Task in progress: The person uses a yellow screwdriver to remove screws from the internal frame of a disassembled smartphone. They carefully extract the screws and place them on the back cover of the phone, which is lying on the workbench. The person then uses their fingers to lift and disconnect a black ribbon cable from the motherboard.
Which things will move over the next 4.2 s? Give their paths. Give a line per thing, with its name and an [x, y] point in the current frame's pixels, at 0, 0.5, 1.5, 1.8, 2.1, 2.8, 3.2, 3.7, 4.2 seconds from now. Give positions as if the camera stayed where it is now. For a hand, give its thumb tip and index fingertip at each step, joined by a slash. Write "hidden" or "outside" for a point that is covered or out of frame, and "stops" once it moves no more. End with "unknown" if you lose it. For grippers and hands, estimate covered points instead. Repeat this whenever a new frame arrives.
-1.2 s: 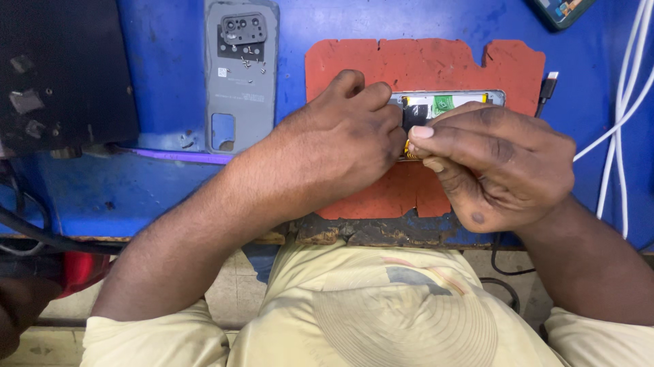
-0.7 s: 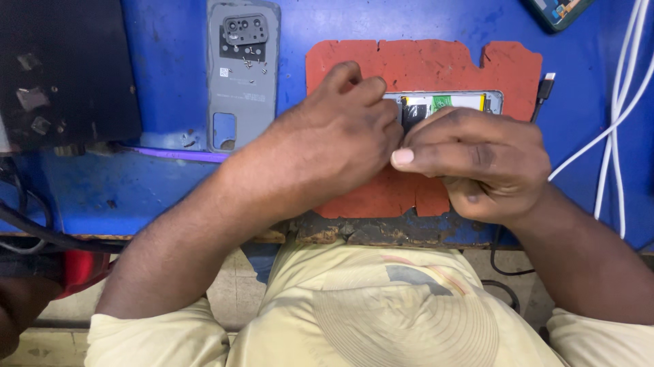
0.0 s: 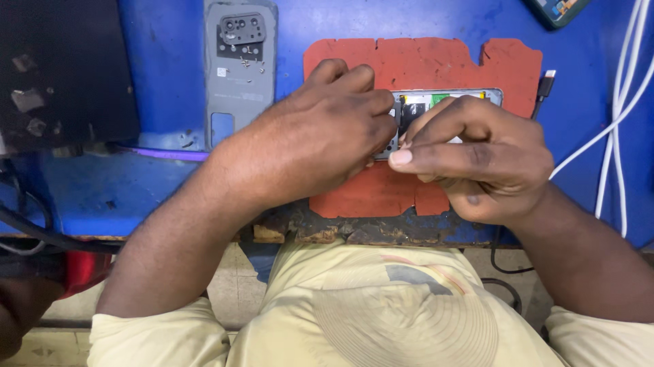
disassembled smartphone: [425, 114] [412, 124] [412, 124] [412, 124] [412, 124] [412, 124] [412, 124] [412, 159] [407, 83]
yellow screwdriver: [406, 144] [403, 152] hidden hidden hidden [513, 113] [503, 68] hidden hidden
left hand: [375, 153]/[371, 142] [343, 117]/[348, 97] [311, 69]/[318, 57] [336, 75]/[337, 67] [346, 81]/[341, 72] [355, 115]/[362, 102] [265, 68]/[249, 57] [317, 73]/[296, 48] outside
right hand: [432, 159]/[405, 150] [427, 163]/[404, 165] [419, 151]/[393, 145] [435, 152]/[397, 142] [429, 146]/[395, 141] [493, 106]/[532, 69] [504, 80]/[501, 49] [458, 175]/[443, 104] [483, 76]/[478, 29]

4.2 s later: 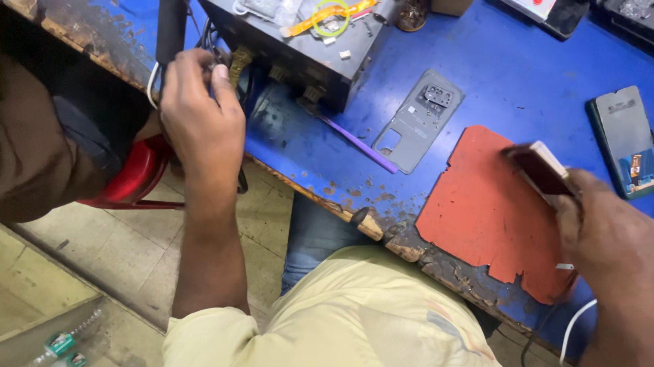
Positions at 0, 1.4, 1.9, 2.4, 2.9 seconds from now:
disassembled smartphone: [542, 173] [362, 120] [361, 120] [362, 119] [425, 134]
left hand: [223, 63]/[215, 54] [315, 104]/[311, 98] [311, 102]/[309, 99] [320, 102]/[295, 89] [345, 133]/[347, 113]
right hand: [566, 198]/[576, 170] [396, 129]/[409, 52] [392, 125]/[403, 53] [391, 133]/[426, 54] [454, 154]/[510, 85]

